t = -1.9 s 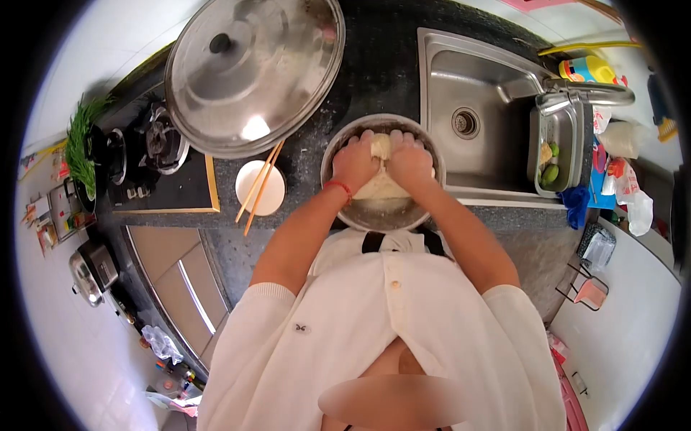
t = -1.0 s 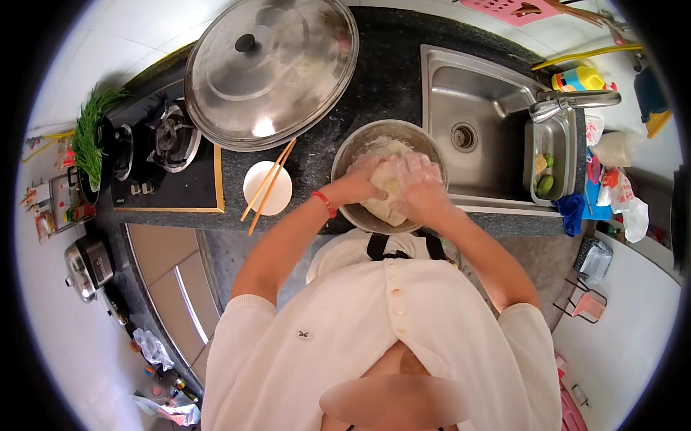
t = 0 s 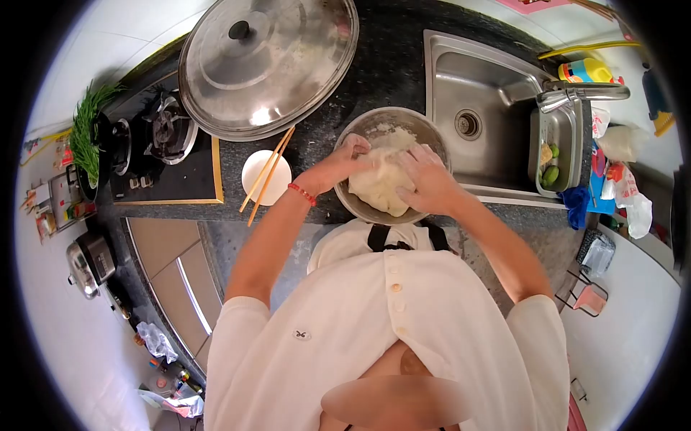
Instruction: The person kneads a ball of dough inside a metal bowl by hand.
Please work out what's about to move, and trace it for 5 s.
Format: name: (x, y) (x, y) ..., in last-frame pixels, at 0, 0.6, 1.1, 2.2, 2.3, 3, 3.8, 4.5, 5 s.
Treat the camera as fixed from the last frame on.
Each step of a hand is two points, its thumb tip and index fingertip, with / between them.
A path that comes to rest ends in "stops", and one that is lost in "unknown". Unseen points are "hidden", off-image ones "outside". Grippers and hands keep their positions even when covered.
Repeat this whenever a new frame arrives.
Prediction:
large ball of dough: (383, 179) (387, 176) (391, 176) (390, 138) (391, 138) (390, 177) (390, 158) stops
left hand: (376, 164)/(371, 144) (376, 171)/(375, 145) (380, 179)/(382, 153) (389, 128)/(376, 107) (389, 128)/(374, 106) (380, 157)/(365, 146) (388, 132)/(380, 120) (388, 171)/(386, 174) (391, 161)/(387, 171)
right hand: (402, 186)/(397, 157) (395, 160)/(392, 141) (402, 182)/(403, 147) (399, 124)/(404, 111) (399, 123)/(403, 112) (385, 144)/(388, 143) (393, 129)/(401, 127) (393, 173)/(399, 173) (392, 159)/(395, 163)

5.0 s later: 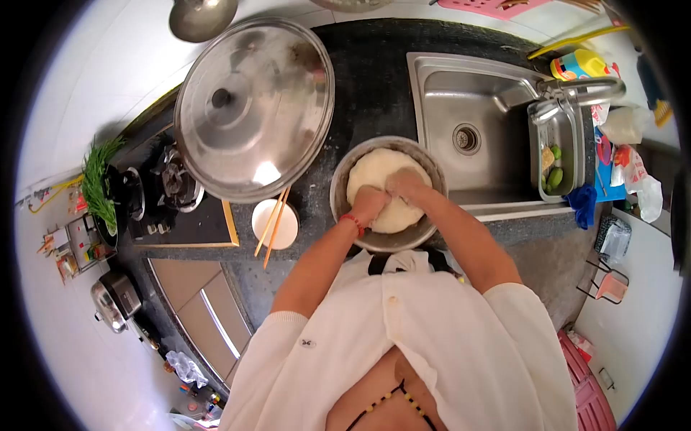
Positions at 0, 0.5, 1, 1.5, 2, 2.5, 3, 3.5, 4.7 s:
large ball of dough: (388, 189) (389, 194) (388, 193) (389, 226) (388, 212) (387, 204) (386, 206) (386, 204) (386, 194)
left hand: (389, 196)/(386, 205) (391, 178)/(388, 153) (391, 169)/(386, 156) (378, 191)/(372, 202) (381, 193)/(373, 177) (379, 181)/(372, 173) (375, 174)/(367, 171) (390, 200)/(383, 199) (377, 172)/(371, 171)
right hand: (390, 193)/(394, 196) (392, 194)/(405, 168) (393, 185)/(401, 160) (387, 211)/(393, 198) (388, 201)/(388, 172) (384, 187)/(385, 167) (382, 180)/(380, 160) (391, 216)/(390, 194) (385, 173)/(391, 169)

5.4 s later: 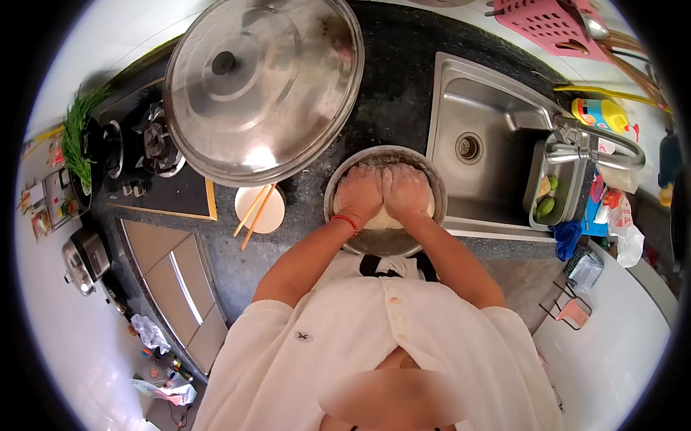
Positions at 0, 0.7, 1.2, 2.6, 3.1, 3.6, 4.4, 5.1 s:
large ball of dough: (383, 201) (381, 227) (385, 208) (384, 184) (384, 207) (387, 197) (386, 215) (384, 193)
left hand: (381, 177)/(375, 176) (379, 237)/(376, 189) (371, 212)/(373, 190) (368, 185)/(367, 164) (379, 230)/(376, 188) (374, 209)/(374, 178) (375, 231)/(376, 194) (370, 190)/(369, 163)
right hand: (383, 173)/(390, 174) (390, 237)/(394, 201) (389, 199)/(387, 182) (389, 180)/(387, 156) (398, 225)/(400, 200) (399, 199)/(397, 173) (395, 232)/(404, 194) (397, 190)/(404, 161)

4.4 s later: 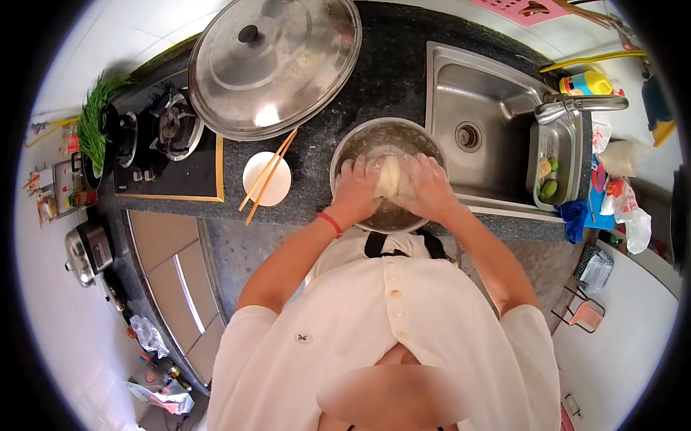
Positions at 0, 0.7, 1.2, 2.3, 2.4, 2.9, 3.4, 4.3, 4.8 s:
large ball of dough: (389, 179) (386, 163) (390, 179) (388, 174) (388, 173) (391, 192) (388, 179) (384, 186) (389, 172)
left hand: (379, 199)/(378, 158) (373, 162)/(371, 136) (392, 190)/(390, 179) (380, 160)/(369, 134) (380, 159)/(370, 131) (376, 199)/(384, 159) (377, 179)/(378, 149) (372, 204)/(381, 155) (378, 192)/(381, 156)
right hand: (399, 195)/(405, 155) (399, 158)/(404, 130) (392, 167)/(392, 146) (391, 151)/(390, 127) (392, 150)/(391, 125) (400, 206)/(398, 161) (400, 172)/(399, 146) (393, 208)/(399, 161) (398, 176)/(395, 155)

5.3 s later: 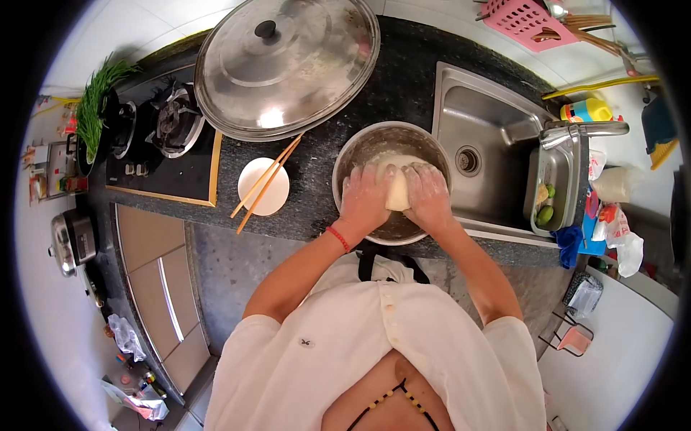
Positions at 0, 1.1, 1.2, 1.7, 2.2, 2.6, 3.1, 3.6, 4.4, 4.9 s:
large ball of dough: (396, 185) (389, 172) (389, 174) (393, 190) (392, 190) (385, 185) (387, 185) (393, 209) (388, 207) (392, 201)
metal mixing bowl: (392, 183) (392, 183) (392, 183) (392, 183) (392, 183) (393, 187) (392, 184) (392, 209) (392, 209) (394, 199)
small piece of dough: hidden hidden hidden hidden hidden hidden hidden hidden (426, 169) (399, 167)
left hand: (381, 202)/(390, 166) (392, 154)/(385, 143) (392, 158)/(386, 150) (396, 177)/(390, 166) (388, 150)/(385, 152) (341, 160)/(339, 148) (342, 162)/(341, 150) (382, 201)/(380, 169) (368, 200)/(364, 174) (344, 153)/(359, 154)
right hand: (406, 191)/(407, 165) (390, 149)/(393, 140) (391, 153)/(393, 146) (400, 175)/(403, 164) (393, 149)/(398, 154) (393, 146)/(393, 148) (378, 164)/(381, 148) (374, 189)/(378, 182) (422, 167)/(429, 161) (350, 189)/(349, 184)

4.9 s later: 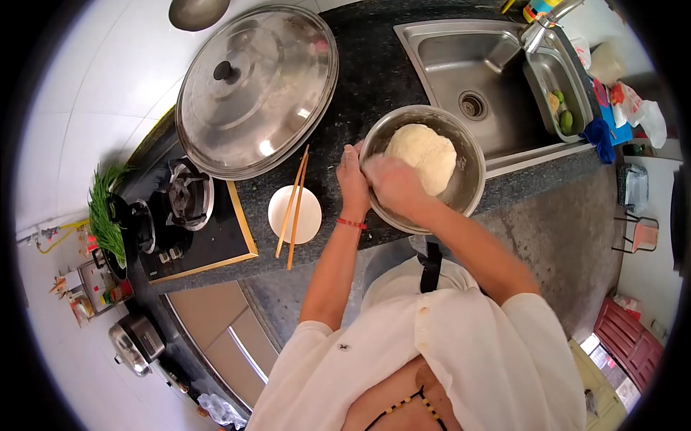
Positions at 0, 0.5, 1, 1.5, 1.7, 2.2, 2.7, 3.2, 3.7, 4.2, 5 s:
large ball of dough: (421, 159) (421, 159) (421, 159) (421, 159) (421, 159) (421, 159) (421, 159) (421, 159) (420, 184) (413, 185) (413, 182)
small piece of dough: (410, 135) (383, 147) (387, 185) (390, 222) (380, 207) (368, 212) (390, 215) (445, 201) (443, 154) hidden hidden
left hand: (354, 148)/(368, 142) (367, 151)/(372, 142) (377, 140)/(382, 136) (385, 125)/(389, 122) (397, 113)/(400, 113) (374, 144)/(374, 131) (390, 124)/(392, 115) (378, 128)/(379, 115) (430, 175)/(417, 146) (435, 194)/(415, 169) (424, 178)/(404, 167)
right hand: (375, 178)/(372, 173) (383, 141)/(385, 140) (396, 226)/(394, 223) (395, 220)/(389, 216) (386, 203)/(380, 199) (376, 210)/(366, 207) (396, 214)/(392, 209) (455, 206)/(456, 204) (450, 157)/(443, 144) (450, 158)/(448, 155) (468, 191)/(467, 186)

